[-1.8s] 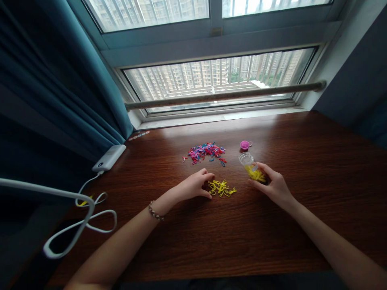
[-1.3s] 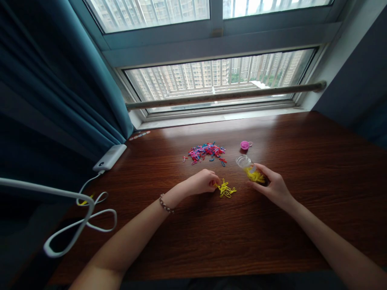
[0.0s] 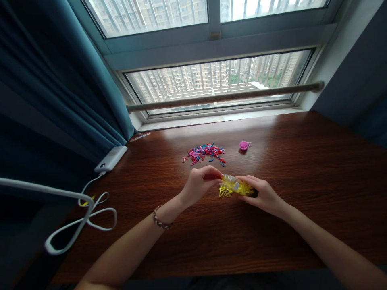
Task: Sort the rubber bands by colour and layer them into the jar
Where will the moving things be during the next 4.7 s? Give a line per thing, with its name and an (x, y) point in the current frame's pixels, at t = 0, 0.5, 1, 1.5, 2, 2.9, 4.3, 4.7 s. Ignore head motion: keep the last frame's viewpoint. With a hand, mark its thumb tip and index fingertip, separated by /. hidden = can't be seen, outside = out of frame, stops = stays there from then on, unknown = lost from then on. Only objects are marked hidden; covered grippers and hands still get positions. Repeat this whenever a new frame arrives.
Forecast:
small clear jar: (239, 186) (239, 186) (238, 185) (207, 174) (197, 175) (201, 181) stops
bunch of yellow rubber bands: (225, 192) (225, 192) (225, 192) (225, 192) (222, 187) (207, 173) (198, 174) hidden
left hand: (223, 183)/(221, 178) (224, 182)/(220, 180) (218, 178)/(217, 177) (213, 181)/(211, 170) (202, 181)/(195, 170) (207, 185)/(204, 173) (208, 188)/(204, 175) unknown
right hand: (243, 196)/(235, 179) (243, 197)/(235, 180) (242, 196)/(236, 179) (223, 198)/(224, 180) (224, 187)/(221, 187) (213, 174)/(208, 174) (207, 167)/(204, 169) (222, 192)/(219, 178)

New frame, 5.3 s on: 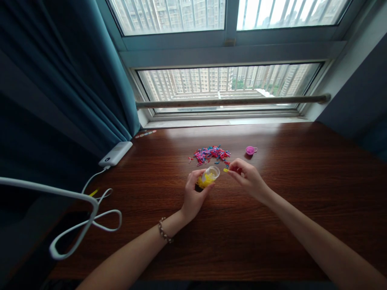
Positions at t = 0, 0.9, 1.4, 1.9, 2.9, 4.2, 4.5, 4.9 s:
small clear jar: (207, 179) (224, 181) (273, 148) (270, 150) stops
blue rubber band: hidden hidden hidden hidden (226, 162) (216, 181) (219, 183) (219, 183)
left hand: (212, 184)/(207, 172) (221, 195)/(217, 175) (221, 193)/(222, 178) (217, 185)/(220, 181) (215, 172)/(221, 166) (206, 163)/(209, 163) (202, 162)/(204, 161) (200, 162)/(205, 160)
right hand: (227, 173)/(228, 175) (227, 186)/(226, 176) (273, 146)/(276, 144) (270, 149)/(274, 147) (230, 163)/(231, 166) (218, 181)/(217, 181) (220, 170)/(215, 170) (220, 162)/(216, 160)

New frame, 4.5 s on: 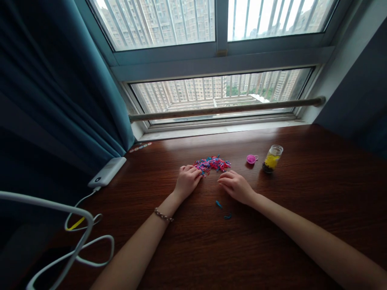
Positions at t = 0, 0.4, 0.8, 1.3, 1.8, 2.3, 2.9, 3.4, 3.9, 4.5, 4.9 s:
blue rubber band: hidden hidden hidden (197, 168) (220, 203) (220, 204) (220, 204) (220, 204) hidden hidden hidden
blue rubber band: hidden hidden hidden hidden (228, 163) (223, 193) (225, 205) (225, 205) hidden hidden hidden
blue rubber band: hidden hidden hidden hidden hidden hidden hidden (215, 180) (234, 220) stops
left hand: (201, 176)/(203, 175) (199, 176)/(205, 173) (200, 174)/(203, 170) (199, 168)/(198, 165) (221, 198)/(222, 196) (199, 174)/(197, 176) (214, 186)/(214, 187) (212, 183)/(216, 181) (229, 206)/(232, 203) (200, 172)/(200, 170) (191, 168)/(190, 169)
right hand: (221, 185)/(217, 186) (220, 175)/(216, 172) (225, 173)/(221, 170) (228, 168)/(223, 164) (230, 165)/(227, 164) (224, 187)/(220, 186) (230, 168)/(223, 166) (230, 166)/(227, 165) (230, 167)/(225, 167) (222, 179)/(223, 190) (234, 160)/(231, 171)

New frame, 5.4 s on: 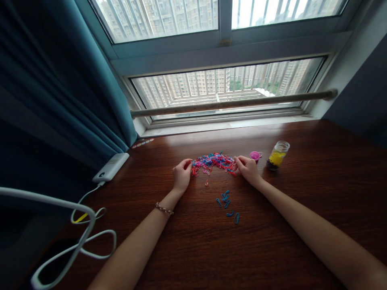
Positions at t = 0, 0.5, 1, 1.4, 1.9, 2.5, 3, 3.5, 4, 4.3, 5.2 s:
left hand: (192, 164)/(193, 161) (198, 166)/(199, 164) (230, 205)/(233, 203) (195, 164)/(195, 163) (200, 170)/(197, 165) (197, 165)/(198, 166) (193, 163)/(194, 167) (194, 164)/(194, 165) (221, 198)/(221, 198) (221, 200)/(220, 198) (199, 174)/(201, 172)
right hand: (235, 158)/(234, 166) (233, 163)/(232, 166) (229, 170)/(229, 167) (230, 165)/(229, 163) (228, 166)/(227, 168) (233, 162)/(231, 164) (233, 162)/(231, 163) (233, 163)/(230, 162) (233, 163)/(230, 163) (234, 160)/(232, 159) (226, 197)/(222, 197)

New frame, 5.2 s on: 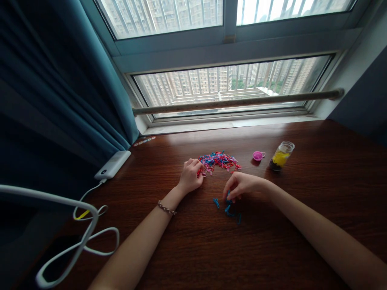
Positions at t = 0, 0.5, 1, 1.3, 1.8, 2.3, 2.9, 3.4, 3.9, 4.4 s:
pile of mixed-colour rubber bands: (218, 162) (214, 162) (210, 165) (213, 167) (216, 168) stops
left hand: (201, 173)/(204, 172) (197, 166)/(201, 159) (204, 167)/(207, 160) (206, 169)/(210, 166) (198, 163)/(200, 162) (199, 166)/(199, 166) (196, 162)/(196, 161) (200, 167)/(202, 163) (215, 192)/(215, 193) (214, 182)/(213, 183)
right hand: (229, 197)/(224, 197) (225, 156)/(220, 150) (226, 170)/(218, 166) (231, 166)/(226, 166) (220, 154)/(217, 153) (220, 155)/(218, 155) (231, 171)/(229, 170) (230, 181)/(228, 179) (230, 195)/(225, 192) (238, 167)/(230, 165)

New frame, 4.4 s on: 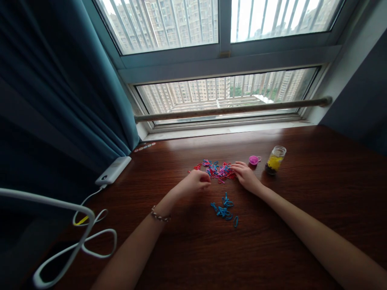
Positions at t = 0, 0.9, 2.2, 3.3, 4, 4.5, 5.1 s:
left hand: (212, 185)/(211, 187) (208, 177)/(210, 175) (221, 200)/(223, 200) (201, 167)/(202, 165) (198, 165)/(198, 163) (196, 164)/(198, 161) (221, 200)/(224, 198)
right hand: (235, 171)/(228, 169) (234, 168)/(232, 165) (226, 166)/(223, 167) (233, 165)/(230, 165) (234, 165)/(229, 165) (228, 190)/(226, 189) (230, 170)/(223, 167)

